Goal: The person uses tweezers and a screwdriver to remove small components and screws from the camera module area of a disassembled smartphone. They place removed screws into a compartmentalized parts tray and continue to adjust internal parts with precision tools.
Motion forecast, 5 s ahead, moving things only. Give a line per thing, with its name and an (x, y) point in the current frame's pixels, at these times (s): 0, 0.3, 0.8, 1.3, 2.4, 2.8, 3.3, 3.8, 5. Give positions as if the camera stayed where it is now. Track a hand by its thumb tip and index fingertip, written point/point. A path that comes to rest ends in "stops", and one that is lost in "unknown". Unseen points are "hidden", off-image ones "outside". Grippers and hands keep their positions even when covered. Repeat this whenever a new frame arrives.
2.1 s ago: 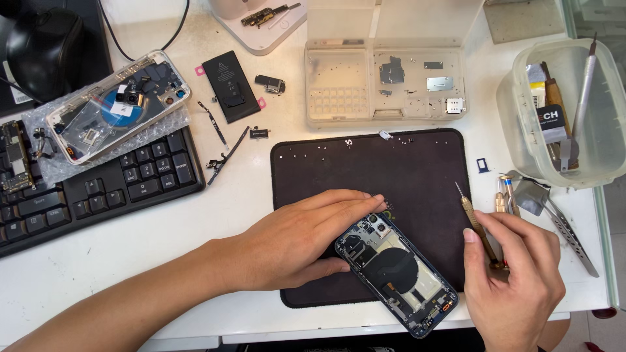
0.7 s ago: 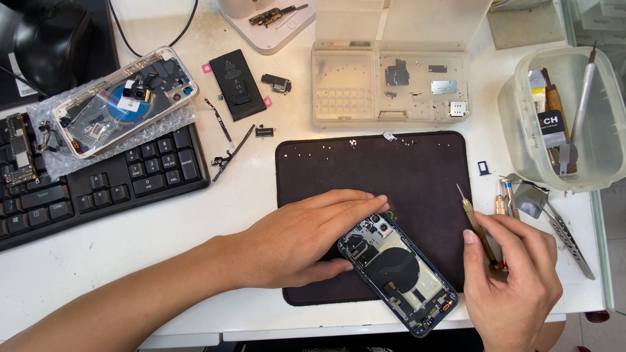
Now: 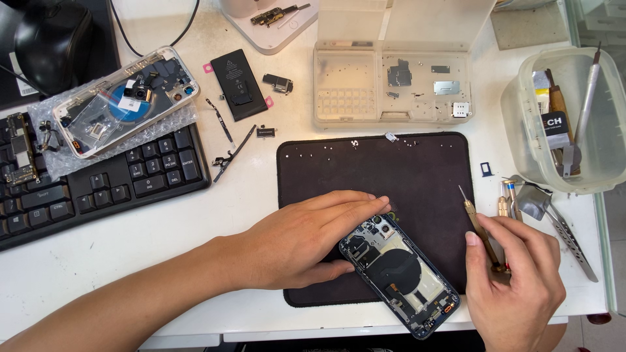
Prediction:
opened dark blue smartphone chassis: (399, 276) (400, 275) (400, 275) (399, 276) (399, 291) (402, 294) (402, 293) (392, 290) (387, 285)
curved-tip metal tweezers: hidden hidden hidden hidden (566, 257) (566, 257) (572, 260) (435, 281) (402, 252)
left hand: (348, 273)/(389, 201) (349, 272)/(390, 201) (348, 271)/(389, 199) (349, 273)/(390, 200) (350, 262)/(396, 210) (350, 260)/(397, 208) (354, 261)/(396, 209) (352, 271)/(381, 220) (355, 268)/(374, 226)
right hand: (472, 236)/(484, 222) (472, 236)/(484, 222) (474, 236)/(485, 221) (472, 236)/(484, 220) (555, 252)/(570, 235) (517, 252)/(531, 232) (515, 231)/(538, 227) (418, 284)/(413, 253) (420, 286)/(411, 248)

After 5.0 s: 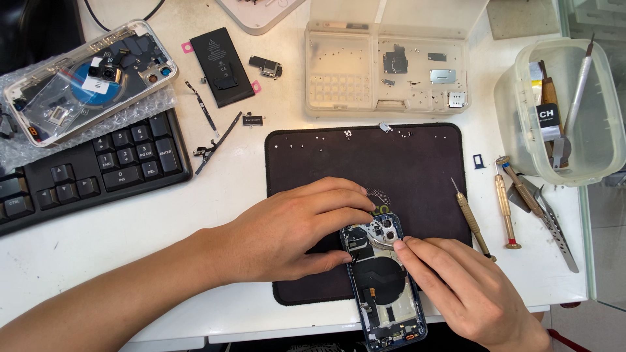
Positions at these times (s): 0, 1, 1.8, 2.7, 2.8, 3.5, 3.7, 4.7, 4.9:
curved-tip metal tweezers: (406, 252) (405, 257) (405, 259) (412, 287) (404, 288) (366, 282) (373, 277) (381, 268) (380, 269)
right hand: (412, 281)/(404, 243) (410, 270)/(400, 246) (413, 277)/(401, 245) (393, 267)/(392, 238) (377, 265)/(378, 240) (360, 255)/(359, 236) (363, 261)/(364, 236) (384, 277)/(377, 243) (383, 275)/(377, 244)

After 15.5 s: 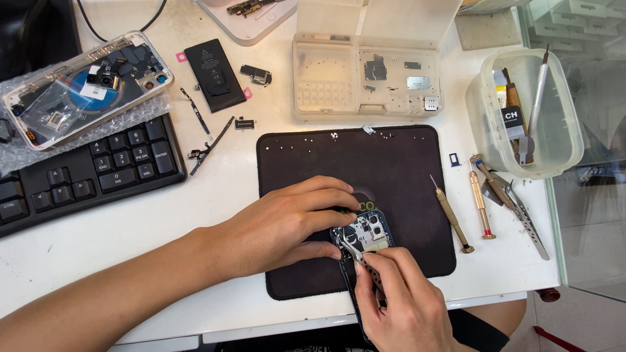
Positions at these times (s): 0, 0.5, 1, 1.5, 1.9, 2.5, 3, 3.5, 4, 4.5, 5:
opened dark blue smartphone chassis: (375, 277) (376, 277) (392, 269) stops
curved-tip metal tweezers: (369, 269) (372, 269) (400, 259) (362, 280) (364, 279) (359, 271) (360, 277) (363, 277) (358, 275) stops
left hand: (335, 264)/(352, 227) (335, 264)/(350, 227) (346, 272)/(351, 230) (340, 268)/(344, 239) (340, 268)/(344, 240) (342, 268)/(345, 241) (341, 268)/(341, 242) (343, 268)/(342, 243) stops
right hand: (359, 270)/(367, 259) (365, 274)/(370, 259) (386, 271)/(394, 245) (365, 272)/(355, 247) (364, 268)/(359, 245) (361, 270)/(356, 247) (360, 265)/(358, 248) (355, 265)/(357, 243) (358, 264)/(358, 249) (356, 265)/(357, 242) (358, 262)/(358, 247)

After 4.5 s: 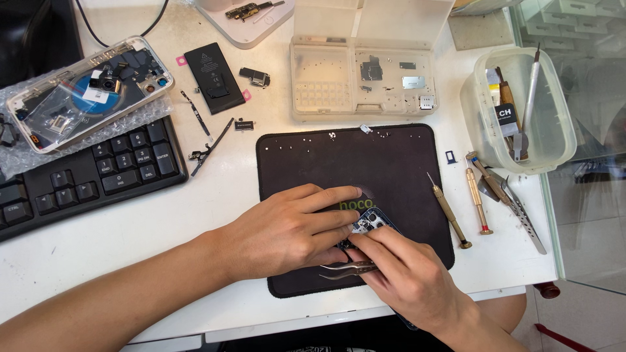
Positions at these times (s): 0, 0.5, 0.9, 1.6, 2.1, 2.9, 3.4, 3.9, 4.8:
opened dark blue smartphone chassis: (391, 269) (393, 267) (388, 266) (391, 267) (389, 266) (389, 262) (388, 259) (386, 254) (386, 254)
curved-tip metal tweezers: (357, 267) (357, 270) (357, 269) (384, 261) (406, 231) (366, 283) (368, 309) (362, 299) (355, 281)
right hand: (355, 261)/(355, 238) (357, 258)/(357, 243) (353, 252)/(358, 242) (369, 255)/(372, 242) (388, 246)/(381, 243) (369, 271)/(366, 246) (373, 288)/(367, 271) (369, 279)/(361, 263) (363, 268)/(356, 246)

